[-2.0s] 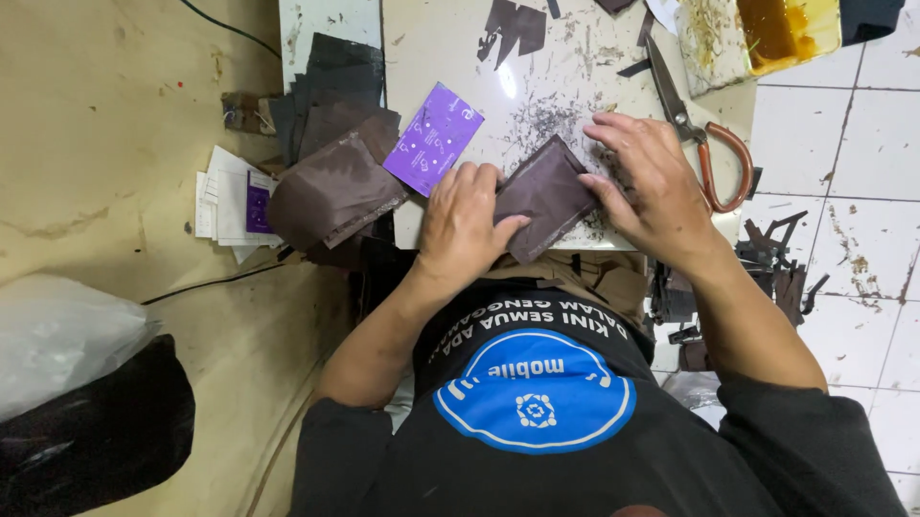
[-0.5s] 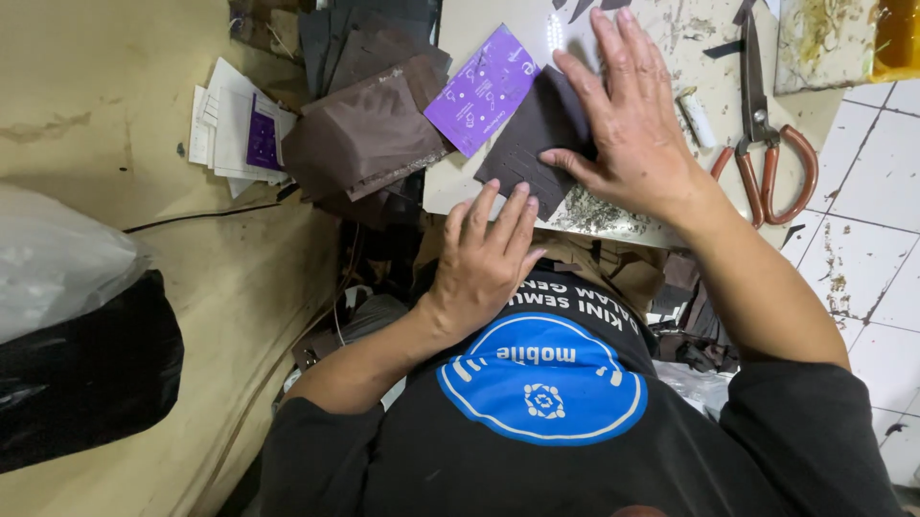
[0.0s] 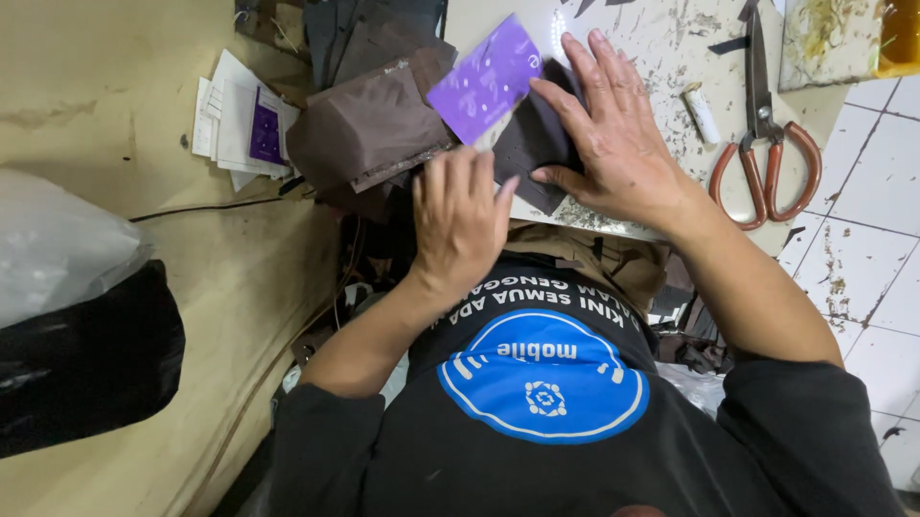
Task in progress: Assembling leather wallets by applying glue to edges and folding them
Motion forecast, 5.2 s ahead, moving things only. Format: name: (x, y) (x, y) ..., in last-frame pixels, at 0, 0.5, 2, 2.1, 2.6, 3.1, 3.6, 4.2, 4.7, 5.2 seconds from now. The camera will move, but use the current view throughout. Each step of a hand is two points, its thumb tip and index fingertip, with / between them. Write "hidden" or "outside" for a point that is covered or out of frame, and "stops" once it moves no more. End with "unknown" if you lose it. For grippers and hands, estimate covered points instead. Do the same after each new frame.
square dark brown leather wallet piece: (532, 146) (576, 150) (578, 128) (578, 128) (575, 103) (575, 104) (566, 130) (566, 130) (628, 147) (575, 177)
left hand: (518, 185)/(493, 158) (545, 188)/(541, 158) (539, 145)/(534, 104) (551, 183)/(549, 142) (569, 180)/(582, 143) (576, 154)/(576, 128) (505, 61)/(507, 12) (525, 147)/(502, 86) (624, 161)/(618, 89) (561, 159)/(562, 116)
right hand: (535, 173)/(532, 80) (563, 176)/(590, 71) (674, 130)/(684, 90) (643, 151)/(645, 117) (580, 170)/(581, 133) (582, 143)/(585, 115) (614, 82)/(623, 36) (640, 12)/outside (630, 186)/(657, 102) (591, 175)/(657, 78)

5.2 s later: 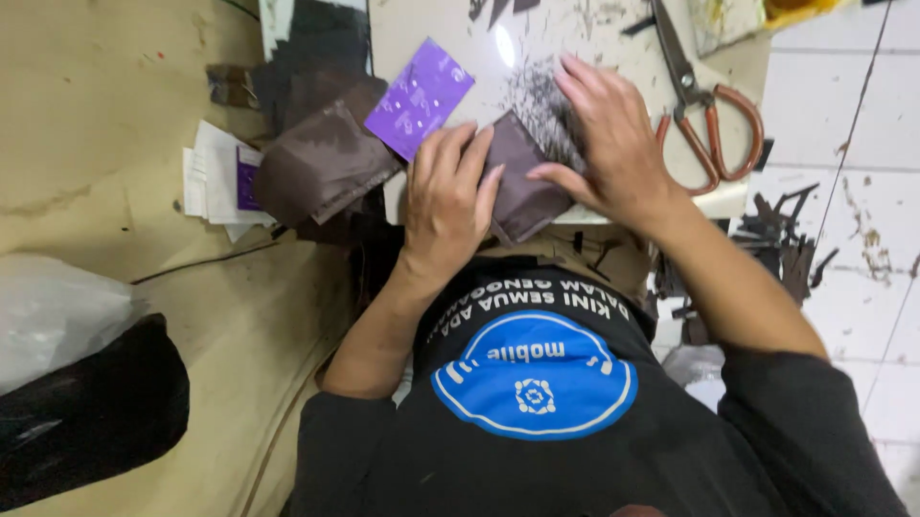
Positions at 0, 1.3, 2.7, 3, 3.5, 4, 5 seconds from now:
square dark brown leather wallet piece: (520, 178) (520, 148) stops
white glue applicator stick: hidden outside (646, 77) (562, 65) (557, 99) (572, 184) (573, 205)
left hand: (497, 164)/(486, 125) (514, 96)/(516, 79) (531, 144)/(522, 89) (529, 148)/(519, 88) (531, 152)/(518, 85) (533, 157)/(517, 90) (533, 158)/(520, 93)
right hand: (526, 174)/(560, 75) outside (648, 74)/(642, 38) (568, 58)/(561, 33) (557, 84)/(550, 74) (563, 181)/(559, 161) (578, 201)/(568, 185)

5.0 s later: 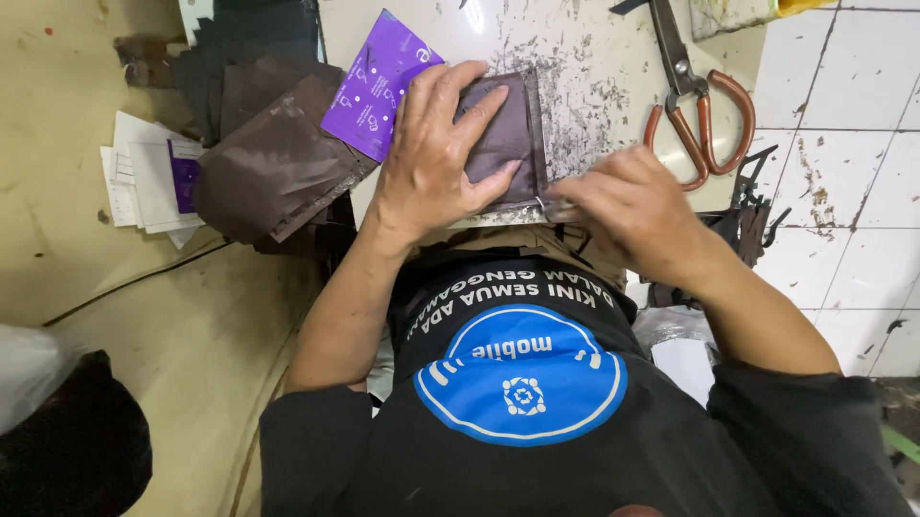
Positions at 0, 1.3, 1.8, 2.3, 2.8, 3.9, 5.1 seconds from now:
square dark brown leather wallet piece: (502, 144) (498, 141) (497, 140) (499, 140) (502, 147) (480, 135) hidden
white glue applicator stick: (561, 208) (551, 76) (552, 79) (559, 166) hidden (594, 150) (583, 122)
left hand: (517, 159)/(502, 89) (517, 160)/(500, 83) (517, 160)/(501, 81) (518, 160)/(501, 84) (517, 161)/(502, 90) (459, 113)/(464, 86) outside
right hand: (568, 208)/(557, 191) (544, 66)/(543, 49) (550, 75)/(549, 60) (560, 165)/(547, 147) (559, 196)/(548, 183) (606, 154)/(614, 134) (601, 129)/(598, 107)

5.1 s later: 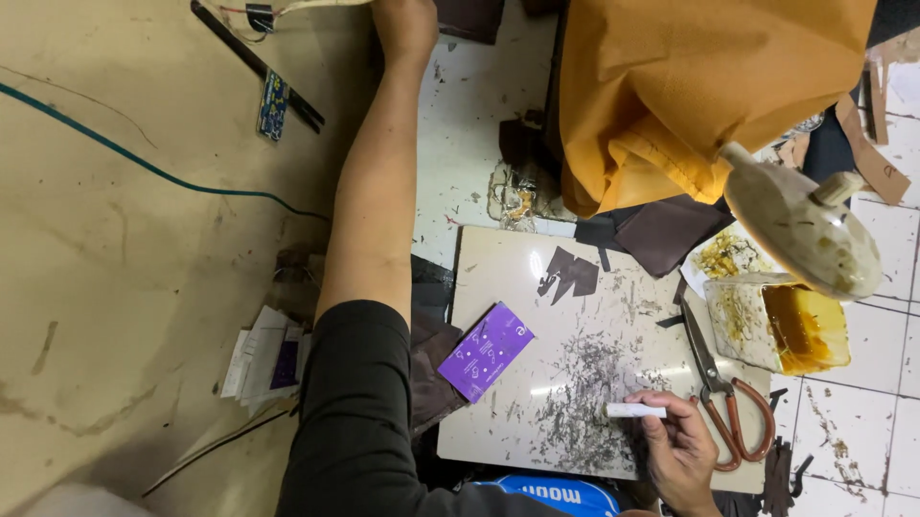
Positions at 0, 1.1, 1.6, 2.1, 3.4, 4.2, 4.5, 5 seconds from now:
purple plastic card: (486, 352) (486, 352) (486, 352) (486, 352) (532, 358) (625, 436) (615, 458) (607, 456)
white glue applicator stick: (635, 411) (637, 416) (675, 453) (692, 452) (690, 401) stops
long brown leather wallet panel with lining: (433, 381) (433, 381) (410, 381) (413, 420) (493, 448) (513, 437) (506, 430) (510, 424)
left hand: outside (391, 176)/(379, 165) (427, 413)/(391, 367) (415, 410)/(408, 404) (519, 465)/(521, 451) (556, 449)/(561, 434) (555, 438)/(563, 425) (562, 420)/(561, 419)
right hand: (649, 419)/(647, 400) (651, 418)/(652, 402) (691, 456)/(691, 442) (707, 453)/(704, 436) (565, 372)/(556, 361) (640, 443)/(634, 412) (640, 464)/(623, 437) (643, 455)/(610, 426)

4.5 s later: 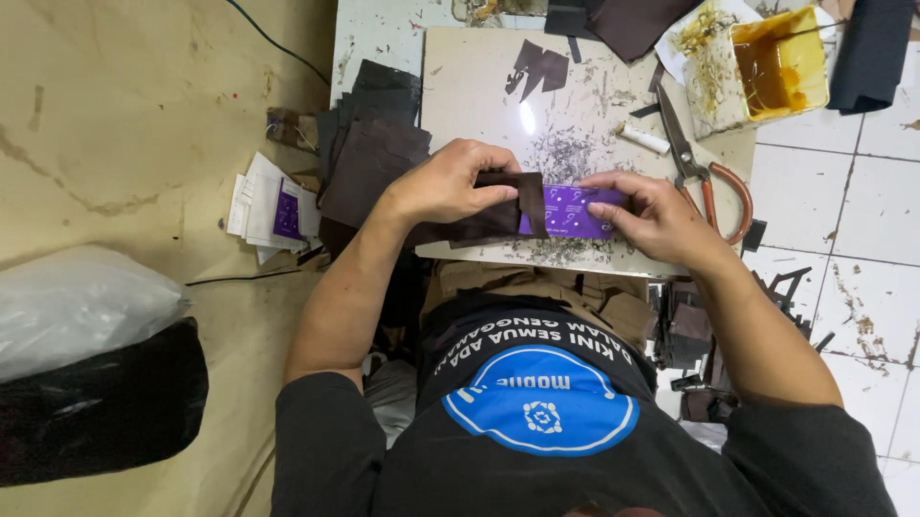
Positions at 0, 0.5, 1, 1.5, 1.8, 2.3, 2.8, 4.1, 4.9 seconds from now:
purple plastic card: (571, 211) (564, 212) (570, 193) (578, 187) (579, 188) (580, 187) (574, 185) (563, 188) (558, 188)
white glue applicator stick: (644, 138) (644, 138) (635, 131) (879, 56) (799, 41) (789, 49) (842, 137) (553, 142) (542, 142)
long brown leather wallet panel with lining: (474, 215) (480, 213) (491, 200) (499, 194) (498, 194) (501, 193) (494, 192) (481, 192) (478, 193)
left hand: (512, 196)/(521, 188) (521, 183)/(522, 188) (528, 180)/(532, 148) (541, 223)/(539, 153) (538, 224)/(537, 159) (541, 226)/(535, 154) (539, 217)/(533, 150) (539, 227)/(522, 145) (539, 226)/(519, 144)
right hand: (595, 213)/(579, 190) (598, 205)/(567, 182) (637, 149)/(643, 121) (847, 71)/(865, 48) (797, 48)/(804, 28) (793, 46)/(779, 30) (780, 129)/(753, 104) (559, 138)/(555, 126) (551, 140)/(547, 130)

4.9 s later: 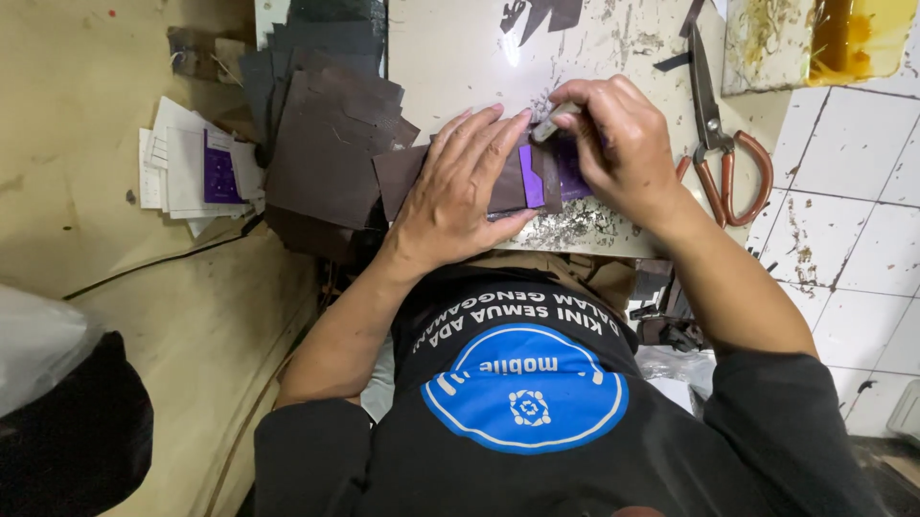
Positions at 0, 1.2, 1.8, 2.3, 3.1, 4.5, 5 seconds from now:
purple plastic card: (565, 169) (558, 174) (577, 165) (577, 166) (579, 181) (570, 168) (545, 68)
white glue applicator stick: (555, 121) (546, 164) (571, 195) (569, 206) (787, 191) outside (848, 11)
long brown leather wallet panel with lining: (467, 175) (470, 174) (470, 174) (471, 172) (473, 179) (486, 189) (541, 180)
left hand: (537, 212)/(523, 119) (541, 214)/(523, 118) (540, 214)/(523, 117) (540, 213)/(525, 120) (537, 227)/(528, 113) (522, 221)/(524, 117) (542, 139)/(533, 106)
right hand: (562, 111)/(558, 99) (556, 156)/(550, 154) (575, 183)/(570, 183) (576, 199)/(568, 196) (805, 195)/(825, 183) outside (862, 0)/outside

